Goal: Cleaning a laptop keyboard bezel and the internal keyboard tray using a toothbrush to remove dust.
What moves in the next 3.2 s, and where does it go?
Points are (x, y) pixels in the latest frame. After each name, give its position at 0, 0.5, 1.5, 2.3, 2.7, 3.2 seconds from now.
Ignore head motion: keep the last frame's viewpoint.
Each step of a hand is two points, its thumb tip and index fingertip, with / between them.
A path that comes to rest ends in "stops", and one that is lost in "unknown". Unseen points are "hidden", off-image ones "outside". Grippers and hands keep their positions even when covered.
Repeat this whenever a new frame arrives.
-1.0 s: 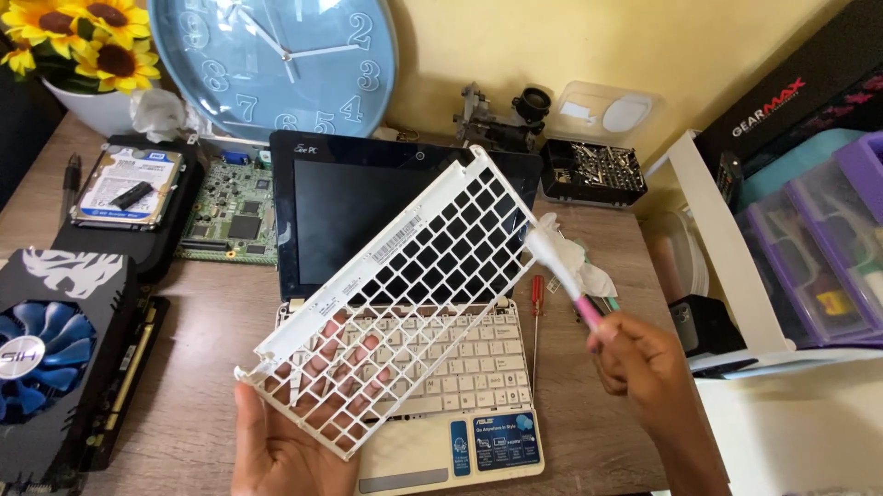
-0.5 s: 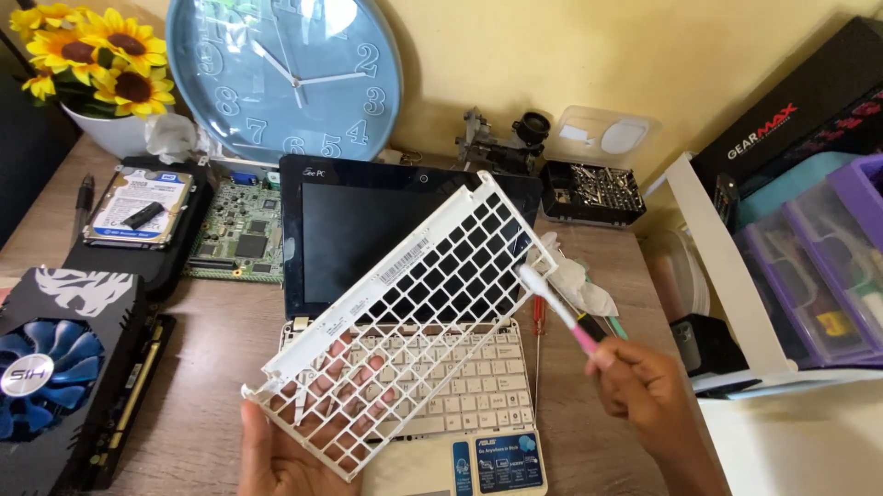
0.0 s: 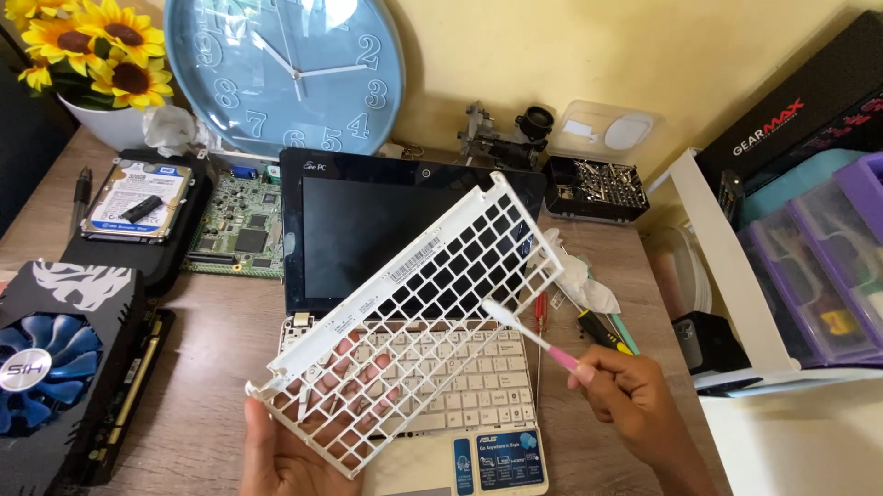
white plastic keyboard bezel: (414, 327) (418, 332) (424, 338) (432, 340) (428, 340) (414, 332)
pink and white toothbrush: (546, 347) (577, 325) (580, 318) (558, 319) (556, 317) (563, 359)
left hand: (248, 399)/(318, 341) (252, 398)/(324, 344) (257, 400)/(332, 346) (267, 394)/(340, 344) (265, 395)/(345, 345) (249, 401)/(321, 341)
right hand: (586, 366)/(577, 393) (603, 355)/(589, 380) (605, 352)/(593, 380) (588, 355)/(580, 383) (582, 356)/(569, 380) (595, 374)/(583, 387)

